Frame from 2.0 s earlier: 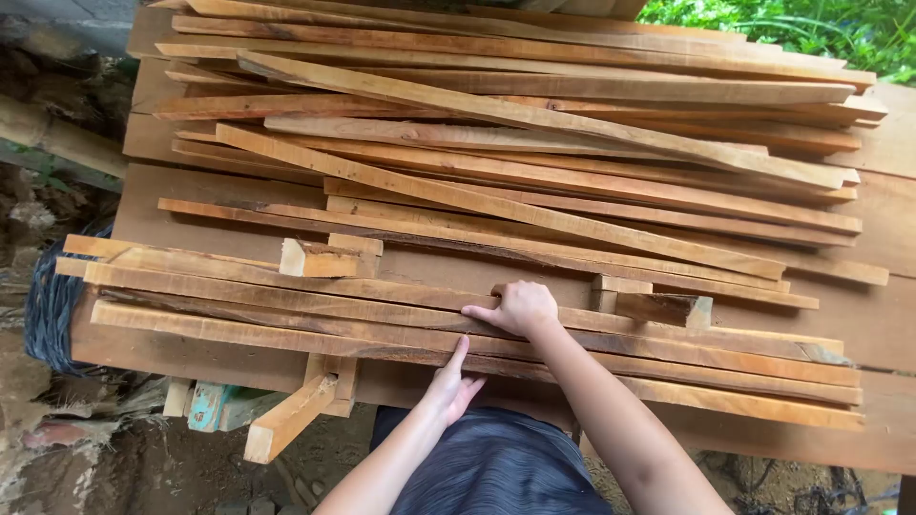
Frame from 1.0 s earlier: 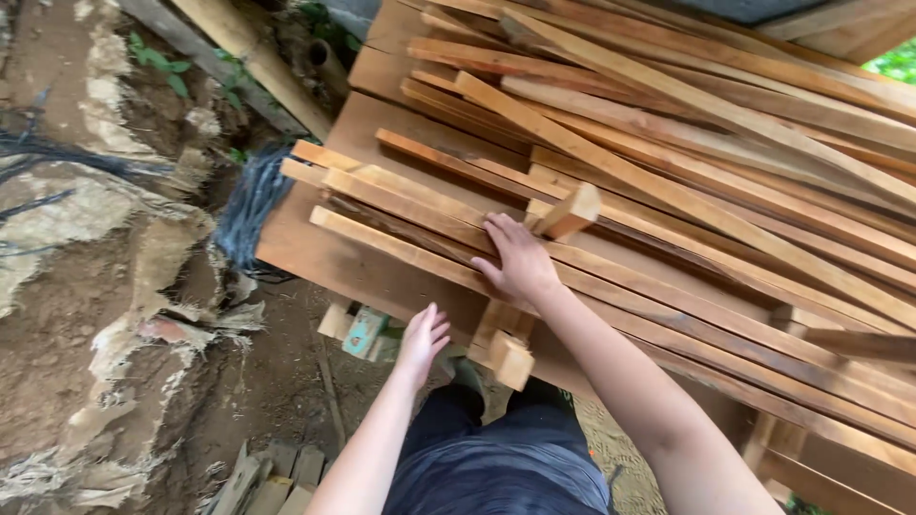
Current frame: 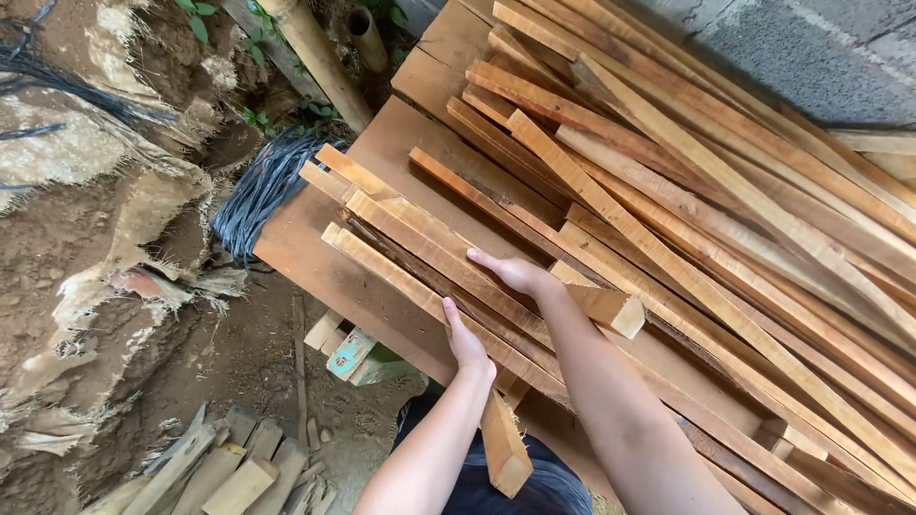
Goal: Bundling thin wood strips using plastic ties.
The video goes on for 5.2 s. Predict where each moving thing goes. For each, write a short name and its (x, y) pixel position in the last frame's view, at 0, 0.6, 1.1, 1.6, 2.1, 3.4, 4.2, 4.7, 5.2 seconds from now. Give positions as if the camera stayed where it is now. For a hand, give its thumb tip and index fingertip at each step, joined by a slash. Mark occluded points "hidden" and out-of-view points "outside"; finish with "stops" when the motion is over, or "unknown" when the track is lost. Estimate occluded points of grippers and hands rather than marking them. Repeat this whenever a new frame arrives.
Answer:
black plastic tie strip: hidden hidden hidden hidden hidden (296, 212) (322, 182) (395, 238) (430, 276)
left hand: (444, 301)/(450, 304) (435, 299)/(397, 263) (286, 255)/(285, 248) (260, 219)/(256, 212) (266, 211)/(274, 211) (283, 234)/(287, 230) (284, 230)/(285, 223) (343, 212)/(370, 217) (436, 290)/(443, 297)
right hand: (471, 256)/(494, 265) (442, 262)/(462, 228) (274, 267)/(287, 250) (299, 215)/(305, 222) (311, 219)/(306, 220) (293, 207)/(292, 213) (308, 183)/(304, 183) (385, 246)/(379, 250) (431, 257)/(423, 255)

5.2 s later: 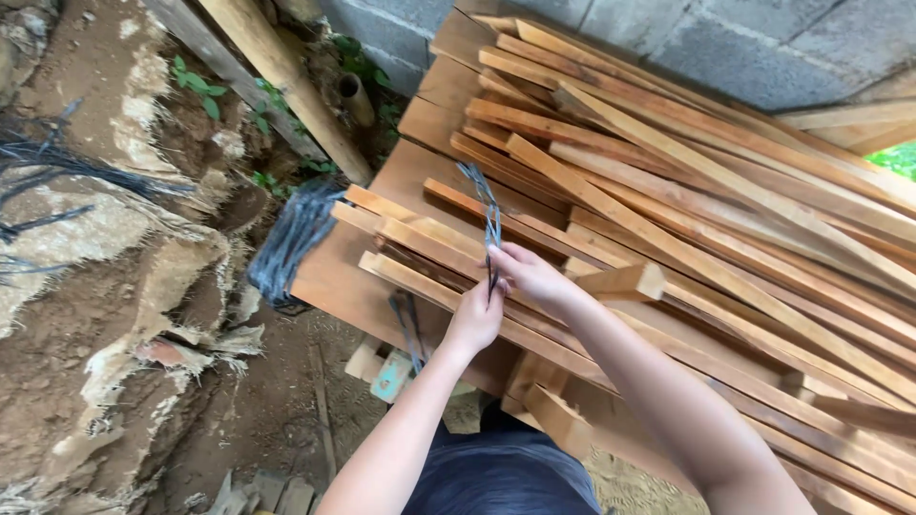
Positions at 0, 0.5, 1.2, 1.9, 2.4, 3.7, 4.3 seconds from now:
black plastic tie strip: (492, 272) (506, 295) (537, 308) (550, 336) (549, 330) (546, 323) (549, 337)
left hand: (500, 283)/(504, 291) (516, 307)/(517, 315) (509, 355)/(510, 380) (478, 335)/(485, 333) (476, 308)/(508, 306) (472, 358)/(487, 360) (476, 361)/(500, 372)
right hand: (493, 253)/(482, 255) (499, 259)/(495, 270) (555, 229)/(539, 242) (506, 269)/(507, 268) (510, 264)/(501, 268) (529, 263)/(556, 262) (541, 291)/(553, 281)

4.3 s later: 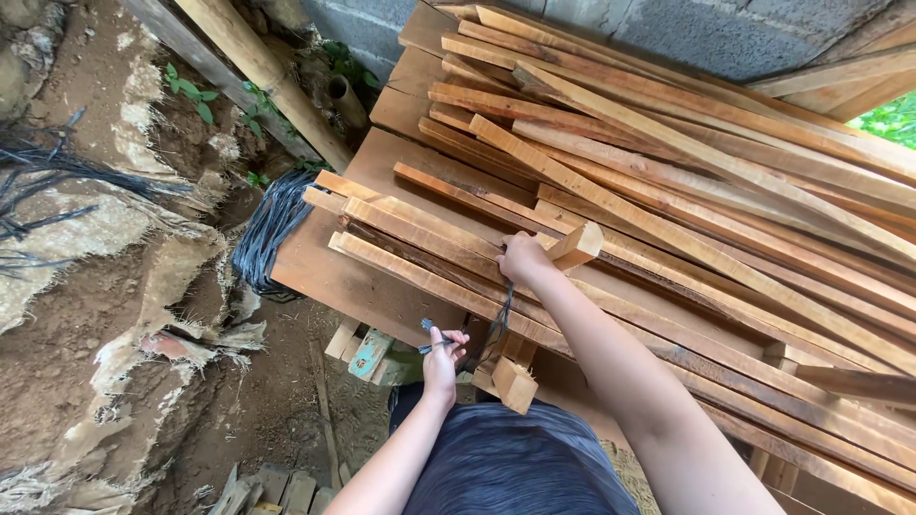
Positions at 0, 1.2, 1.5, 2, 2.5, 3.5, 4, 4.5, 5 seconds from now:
black plastic tie strip: (505, 305) (508, 336) (498, 346) (516, 335) (513, 264) (474, 293) (503, 253) (513, 234) (492, 241)
left hand: (432, 330)/(457, 340) (473, 330)/(469, 346) (482, 307)/(474, 325) (484, 310)/(475, 324) (468, 324)/(456, 341) (485, 273)/(475, 303) (499, 289)/(476, 312) (511, 246)/(505, 246) (500, 242)/(496, 254)
right hand: (495, 259)/(510, 250) (507, 262)/(512, 265) (503, 283)/(507, 257) (506, 265)/(507, 250) (514, 242)/(519, 250) (491, 278)/(483, 259) (506, 245)/(497, 245) (512, 228)/(499, 226) (501, 259)/(494, 245)

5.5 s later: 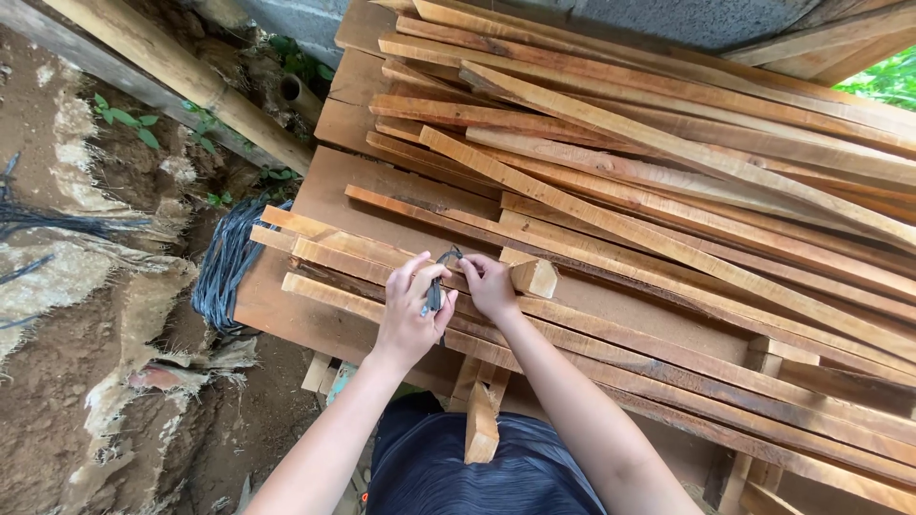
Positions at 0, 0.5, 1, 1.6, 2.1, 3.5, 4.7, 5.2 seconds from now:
black plastic tie strip: (442, 275) (453, 274) (455, 275) (455, 283) (459, 278) (458, 286) stops
left hand: (456, 295)/(446, 291) (466, 243)/(457, 244) (432, 248)/(419, 212) (446, 282)/(443, 281) (460, 275)/(455, 275) (457, 273)/(448, 283) (446, 299)/(442, 298) (439, 288)/(436, 295)
right hand: (464, 261)/(462, 259) (457, 278)/(452, 276) (455, 273)/(457, 278) (461, 264)/(459, 269) (464, 267)/(471, 262) (461, 280)/(454, 269) (465, 247)/(467, 254) (465, 251)/(469, 254)

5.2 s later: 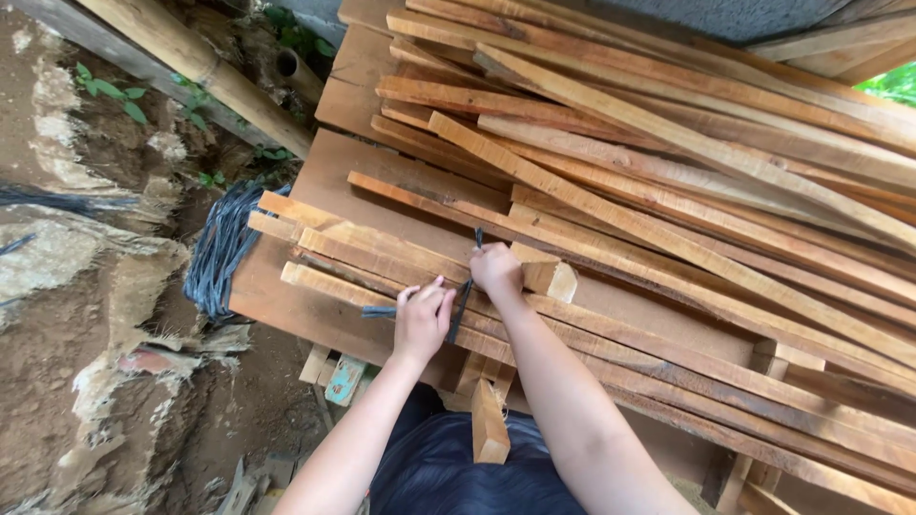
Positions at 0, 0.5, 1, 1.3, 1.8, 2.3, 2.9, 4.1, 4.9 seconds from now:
black plastic tie strip: (464, 292) (466, 278) (467, 286) (466, 285) (468, 272) (465, 273) (469, 271) stops
left hand: (451, 294)/(448, 300) (465, 248)/(469, 259) (460, 311)/(451, 333) (465, 306)/(454, 327) (455, 280)/(453, 285) (464, 278)/(455, 290) stops

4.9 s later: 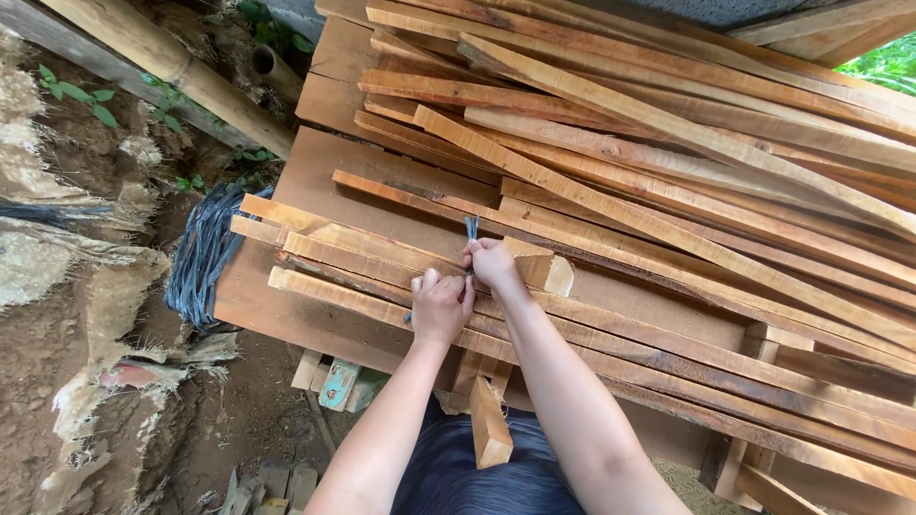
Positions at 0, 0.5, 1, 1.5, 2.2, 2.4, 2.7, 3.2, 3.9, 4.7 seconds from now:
black plastic tie strip: (471, 270) (470, 276) (468, 272) (465, 277) (468, 277) (468, 274) (457, 288) (459, 280) (467, 277) (461, 264)
left hand: (469, 280)/(460, 293) (467, 279)/(459, 293) (468, 277)/(459, 291) (467, 280)/(459, 296) (465, 281)/(457, 297) (460, 281)/(452, 295) (439, 299)/(441, 329) (447, 320)/(447, 343) (451, 324)/(453, 346) (468, 208)/(463, 209)
right hand: (469, 238)/(463, 253) (471, 245)/(477, 253) (471, 244)/(475, 252) (468, 252)/(471, 259) (474, 238)/(483, 251) (472, 236)/(483, 247) (474, 235)/(484, 244) (475, 220)/(482, 233) (481, 210)/(475, 224) (456, 255)/(458, 262)

